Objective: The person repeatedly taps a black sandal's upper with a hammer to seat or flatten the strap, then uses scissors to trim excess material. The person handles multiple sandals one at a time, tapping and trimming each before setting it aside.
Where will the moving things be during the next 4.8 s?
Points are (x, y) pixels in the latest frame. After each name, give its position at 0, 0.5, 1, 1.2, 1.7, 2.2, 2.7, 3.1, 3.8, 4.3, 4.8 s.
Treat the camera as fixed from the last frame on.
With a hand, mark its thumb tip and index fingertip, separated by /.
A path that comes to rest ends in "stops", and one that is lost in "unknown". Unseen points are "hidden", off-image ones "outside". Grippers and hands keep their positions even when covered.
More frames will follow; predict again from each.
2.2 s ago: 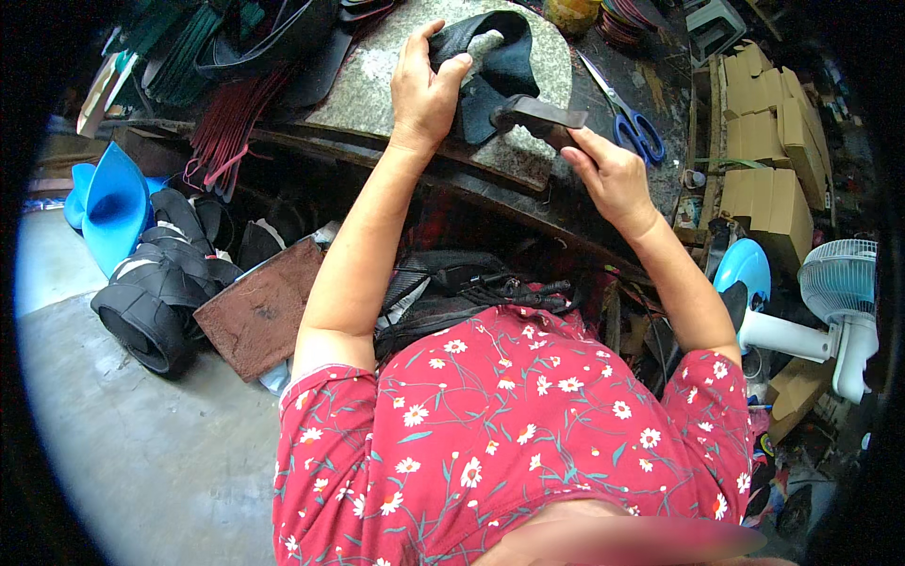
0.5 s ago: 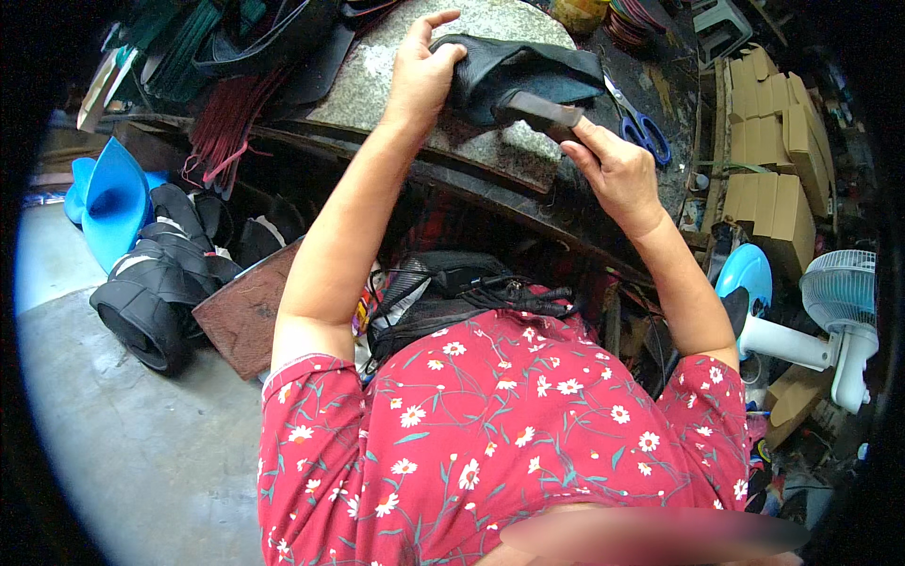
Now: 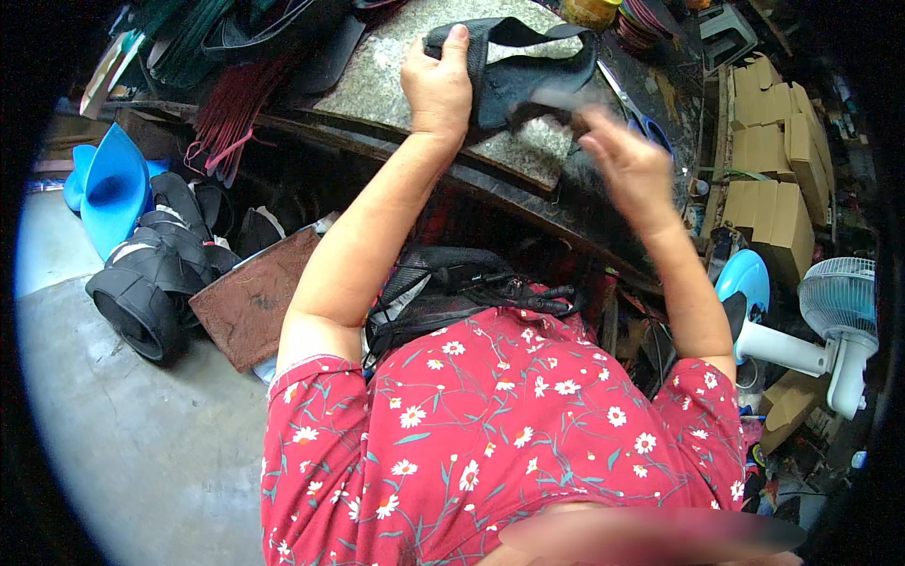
cobbler's hammer: (563, 108) (586, 102) (594, 85) (577, 89) (569, 93) (647, 56) (593, 67) (562, 84) (528, 90) (527, 45) (504, 100)
black sandal upper: (516, 74) (523, 77) (520, 78) (515, 79) (485, 100) (519, 76) (516, 61) (516, 60) (496, 57) (471, 69) (485, 59)
left hand: (460, 27)/(459, 39) (480, 33)/(475, 44) (481, 33)/(483, 37) (481, 36)/(486, 37) (438, 115)/(391, 98) (492, 56)/(460, 46) (470, 92)/(444, 67) (466, 93)/(441, 68) (434, 92)/(417, 76) (420, 99)/(405, 78) (416, 102)/(405, 81)
right hand: (601, 124)/(605, 80) (620, 132)/(622, 101) (616, 122)/(620, 90) (598, 132)/(600, 97) (600, 132)/(597, 98) (632, 115)/(628, 80) (619, 98)/(617, 71) (591, 112)/(592, 80) (558, 120)/(554, 85) (544, 97)/(536, 62) (528, 120)/(520, 87)

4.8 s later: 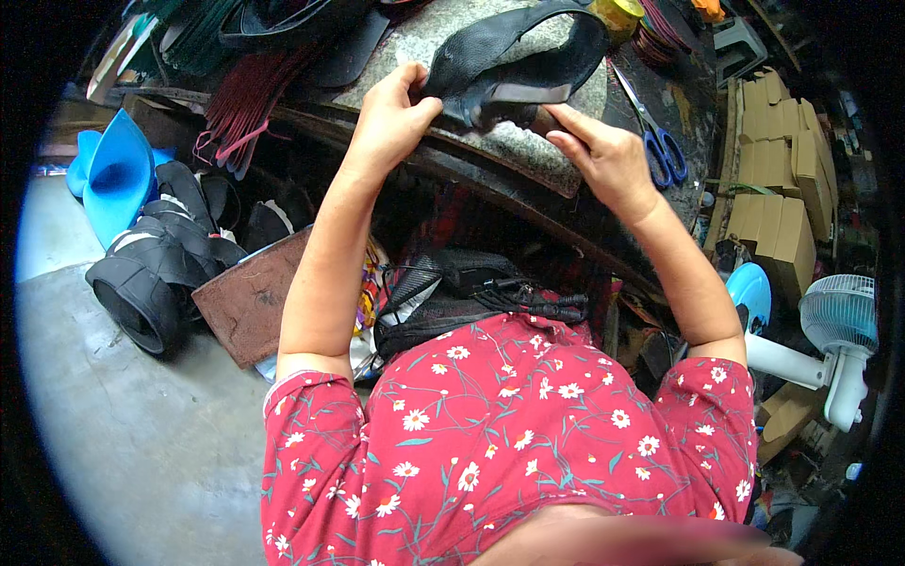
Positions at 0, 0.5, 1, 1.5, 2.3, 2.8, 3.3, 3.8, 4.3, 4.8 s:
cobbler's hammer: (526, 106) (554, 80) (579, 94) (569, 93) (612, 90) (592, 103) (588, 97) (622, 75) (593, 85) (617, 175)
black sandal upper: (506, 64) (495, 71) (510, 70) (528, 92) (533, 93) (541, 82) (544, 78) (562, 73) (552, 73) (524, 78)
left hand: (435, 103)/(424, 81) (432, 106)/(428, 91) (442, 102)/(429, 88) (522, 62)/outside (499, 99)/(483, 72) (507, 84)/(485, 59) (518, 78)/(492, 51) (539, 53)/(515, 28) (526, 49)/(515, 27) (493, 59)/(507, 59)
right hand: (549, 128)/(543, 94) (583, 125)/(580, 91) (614, 120)/(613, 93) (580, 127)/(580, 94) (619, 130)/(619, 101) (618, 123)/(618, 92) (608, 129)/(605, 97) (640, 105)/(640, 80) (619, 114)/(618, 85) (634, 202)/(632, 166)

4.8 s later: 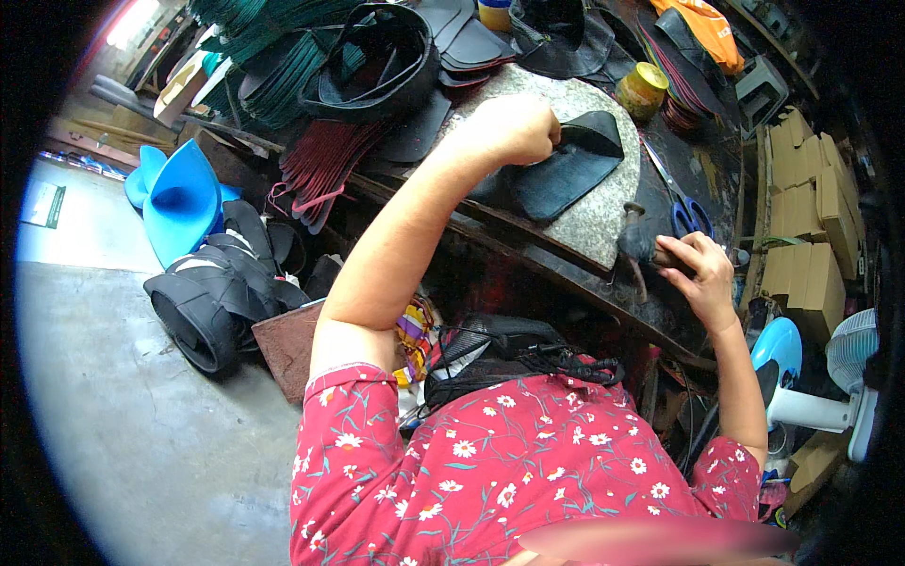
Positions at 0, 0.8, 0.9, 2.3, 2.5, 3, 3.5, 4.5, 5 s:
cobbler's hammer: (648, 248) (620, 239) stops
black sandal upper: (566, 163) (478, 83) (474, 92) (404, 76) (385, 83) stops
bunch of black leather pieces: (573, 54) (573, 54) (573, 54) (573, 54) (573, 54) (580, 38) (590, 49) (714, 69) (715, 77)
left hand: (539, 142)/(551, 141) (430, 85)/(415, 31) (423, 87)/(407, 33) (377, 71)/(361, 62) (379, 70)/(358, 52) (546, 99)/(545, 66) (562, 70)/(535, 31) outside (604, 80)/(578, 45)
right hand: (664, 270)/(662, 237) (488, 58)/(467, 17) (474, 47)/(450, 7) (384, 11)/outside (491, 8)/outside (594, 20)/(589, 18) (576, 32)/(580, 30) outside outside

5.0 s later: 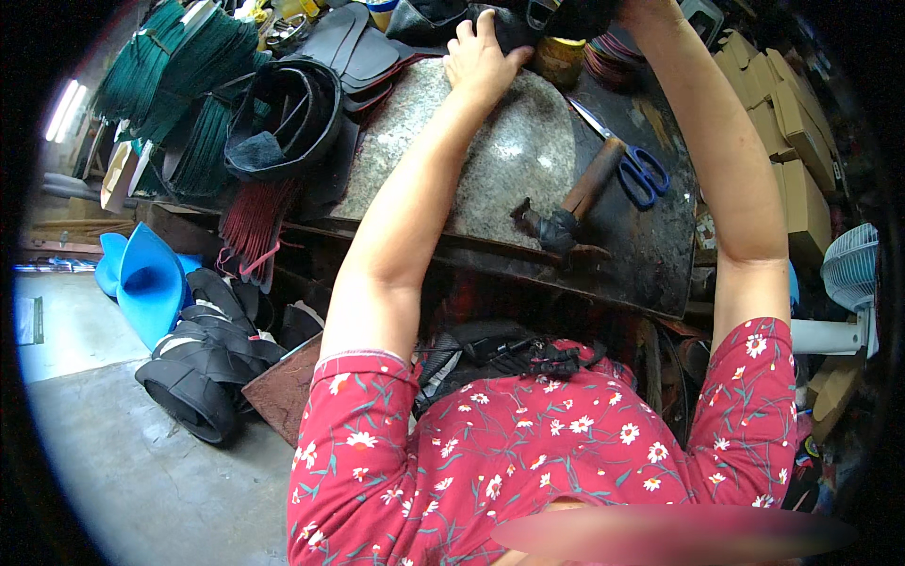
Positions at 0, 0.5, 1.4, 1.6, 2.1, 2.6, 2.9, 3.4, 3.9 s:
cobbler's hammer: (563, 225) (563, 225) (563, 225) (563, 225) (563, 225) (610, 151) (585, 159) (580, 167) (614, 132)
black sandal upper: (428, 21) (475, 32) (495, 140) (486, 145) (477, 150) (490, 158) (492, 163) (476, 171) (482, 158)
bunch of black leather pieces: (573, 16) (616, 32) hidden hidden hidden hidden hidden hidden hidden
left hand: (517, 52)/(480, 23) (462, 39)/(463, 14) (458, 188)/(467, 170) (482, 187)/(466, 167) (500, 180)/(521, 154) (508, 193)/(536, 178) (501, 202)/(514, 189) (499, 211)/(513, 193) (520, 184)/(528, 172)
right hand: outside outside (554, 145)/(520, 130) (547, 148)/(526, 129) (581, 169)/(558, 141) (627, 176)/(623, 156) (604, 179)/(597, 150) (607, 185)/(600, 155) (628, 164)/(622, 132)

